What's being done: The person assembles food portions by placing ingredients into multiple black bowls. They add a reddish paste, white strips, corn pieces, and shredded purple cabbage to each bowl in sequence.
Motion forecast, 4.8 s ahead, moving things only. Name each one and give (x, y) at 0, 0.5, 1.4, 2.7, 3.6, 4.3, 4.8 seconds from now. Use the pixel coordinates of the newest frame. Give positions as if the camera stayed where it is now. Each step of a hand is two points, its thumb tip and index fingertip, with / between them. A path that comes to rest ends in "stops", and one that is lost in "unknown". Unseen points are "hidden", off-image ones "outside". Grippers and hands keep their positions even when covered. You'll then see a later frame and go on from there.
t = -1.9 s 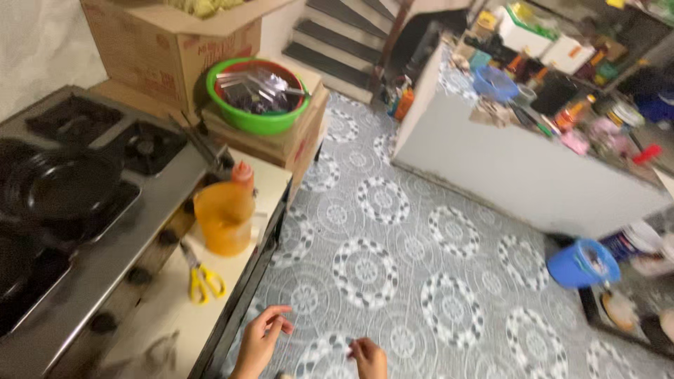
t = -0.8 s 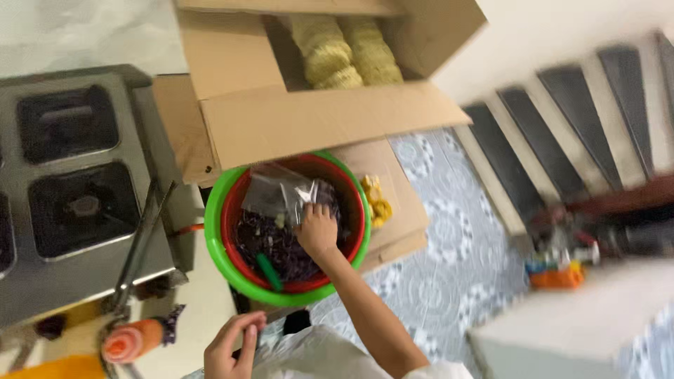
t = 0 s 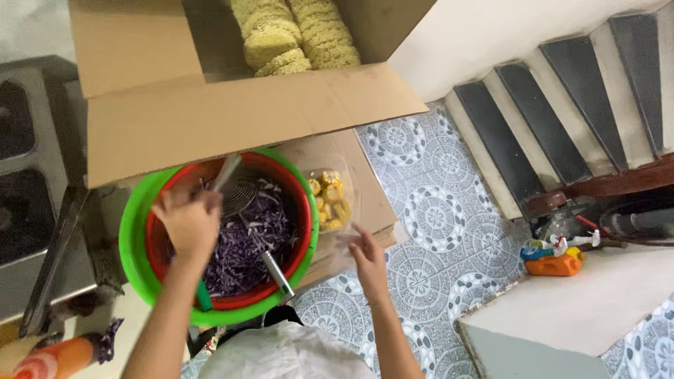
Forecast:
clear plastic tub of corn: (329, 198) (329, 198) (351, 196) outside hidden hidden hidden
clear plastic lid: (219, 179) (370, 176) (384, 186) hidden hidden hidden hidden
left hand: (224, 198)/(217, 199) (296, 255)/(297, 237) (281, 302)/(284, 286) outside outside unknown
right hand: (348, 242)/(349, 222) (368, 188)/(373, 181) (381, 220)/(384, 209) outside outside outside unknown

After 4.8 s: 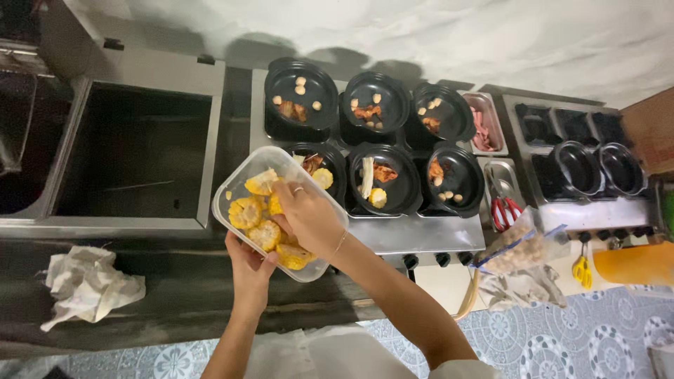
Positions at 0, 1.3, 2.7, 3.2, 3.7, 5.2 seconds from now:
clear plastic tub of corn: (276, 214) (276, 196) (296, 188) (301, 202) (308, 204) (356, 232)
corn cob slice: (278, 202) (304, 84) stops
corn cob slice: hidden hidden (366, 165) (380, 100) stops
left hand: (274, 251)/(242, 220) (276, 229)/(243, 207) (295, 217)/(264, 200) (299, 225)/(267, 210) (303, 228)/(276, 210) (354, 258)/(329, 238)
right hand: (275, 219)/(275, 186) (298, 209)/(288, 186) (372, 175)/(365, 164) (394, 97)/(396, 88) (446, 119)/(448, 110) (433, 189)/(434, 192)

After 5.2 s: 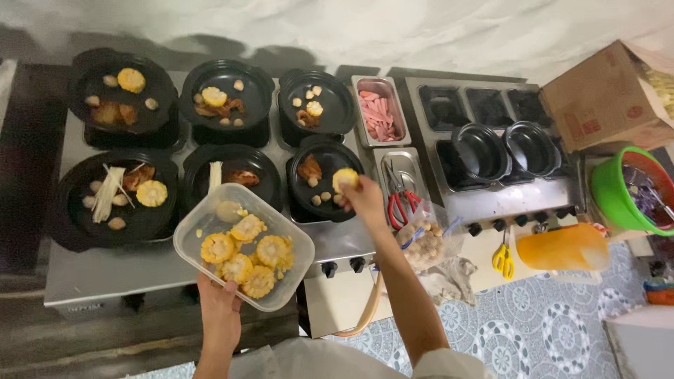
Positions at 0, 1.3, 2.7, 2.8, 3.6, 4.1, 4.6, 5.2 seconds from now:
clear plastic tub of corn: (243, 246) (257, 309) outside outside outside (663, 205) (658, 194) (658, 194)
wire skimmer with metal handle: hidden hidden (670, 200) (670, 200) (670, 200) (645, 201) outside (638, 196)
corn cob slice: (345, 181) (327, 174) stops
left hand: (234, 278)/(215, 256) (256, 317)/(236, 272) (579, 337)/(565, 296) (588, 336)/(574, 295) (639, 268)/(605, 248) (591, 225)/(575, 213) (638, 245)/(626, 228) (603, 224)/(591, 209)
right hand: (341, 187)/(346, 190) (276, 310)/(256, 287) outside/(615, 361) outside/(627, 355) (654, 284)/(646, 273) (594, 224)/(589, 220) (591, 224)/(583, 216) (600, 224)/(592, 215)

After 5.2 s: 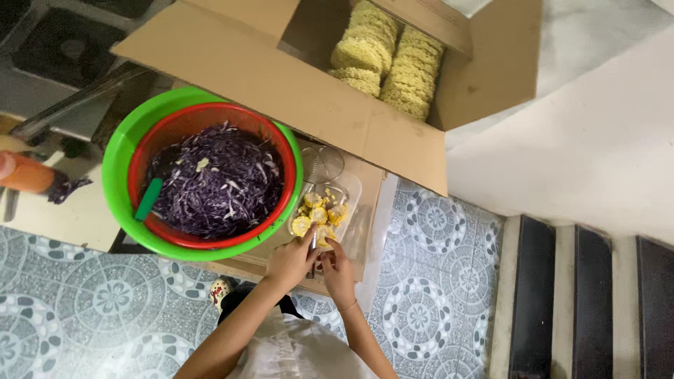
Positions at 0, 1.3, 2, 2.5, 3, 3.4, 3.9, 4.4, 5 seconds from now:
green basin with red colander of cabbage: (202, 174) (147, 284) outside outside outside outside outside outside outside
wire skimmer with metal handle: (317, 211) (329, 200) hidden hidden hidden hidden hidden hidden hidden
left hand: (314, 253)/(308, 225) (150, 331)/(152, 322) outside outside outside outside outside outside outside
right hand: (324, 256)/(326, 240) (271, 249)/(285, 229) outside outside outside outside outside outside outside

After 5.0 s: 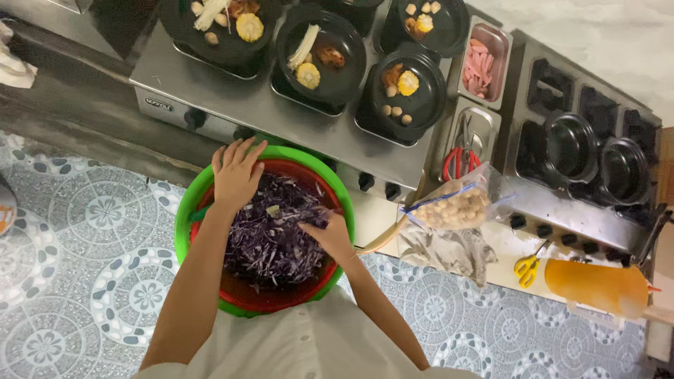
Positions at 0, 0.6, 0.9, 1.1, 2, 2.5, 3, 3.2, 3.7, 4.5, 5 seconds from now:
handful of shredded purple cabbage: (314, 219) (408, 111) (415, 95) (418, 92) (404, 100) stops
handful of shredded purple cabbage: hidden hidden hidden hidden hidden hidden hidden (281, 213) (321, 142) (330, 61) (330, 61)
left hand: (264, 160)/(268, 136) (253, 165)/(256, 143) (251, 166)/(254, 145) (252, 167)/(254, 146) (256, 168)/(259, 146) (263, 167)/(266, 145) (265, 160)/(272, 139) (265, 160)/(272, 138) (262, 166)/(268, 142) (263, 166)/(270, 140) (231, 154)/(236, 134)
right hand: (301, 226)/(306, 214) (404, 110)/(409, 104) (417, 87)/(428, 85) (427, 75)/(435, 73) (414, 40)/(417, 39) (351, 39)/(352, 36) (264, 234)/(265, 201) (278, 220)/(276, 210) (331, 127)/(329, 122) (265, 218)/(274, 184) (258, 221)/(264, 209)

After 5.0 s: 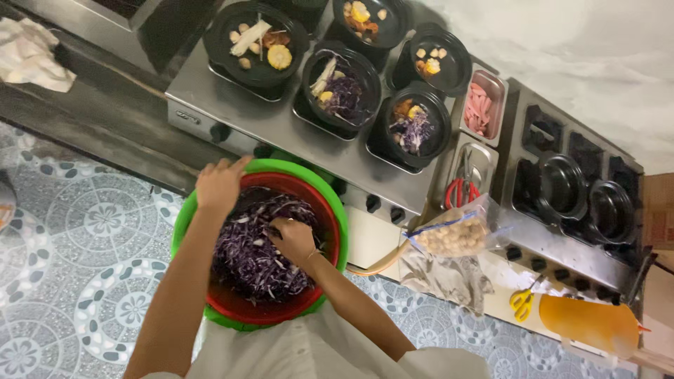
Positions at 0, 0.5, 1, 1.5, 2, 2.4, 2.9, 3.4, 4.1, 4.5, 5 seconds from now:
green basin with red colander of cabbage: (260, 244) (218, 229) (210, 223) (191, 215) (186, 214) (184, 216) (185, 210) (177, 204) (168, 196) (162, 201) (176, 214)
handful of shredded purple cabbage: hidden hidden (225, 191) (228, 140) (264, 43) (264, 50) (258, 46) stops
handful of shredded purple cabbage: hidden hidden hidden hidden hidden hidden hidden (218, 178) outside outside outside
left hand: (244, 169)/(251, 150) (175, 156)/(175, 132) (178, 145)/(182, 121) (172, 136)/(173, 114) (167, 137)/(168, 115) (166, 138)/(166, 115) (162, 132)/(164, 107) (187, 130)/(189, 105) (200, 154)/(203, 137) (199, 154)/(202, 138) (209, 132)/(213, 121)
right hand: (262, 236)/(268, 225) (222, 238)/(225, 205) (227, 203)/(239, 199) (251, 138)/(258, 138) (290, 44)/(296, 37) (304, 47)/(297, 37) (203, 217)/(200, 183) (221, 183)/(224, 176) outside outside (206, 194)/(203, 173)

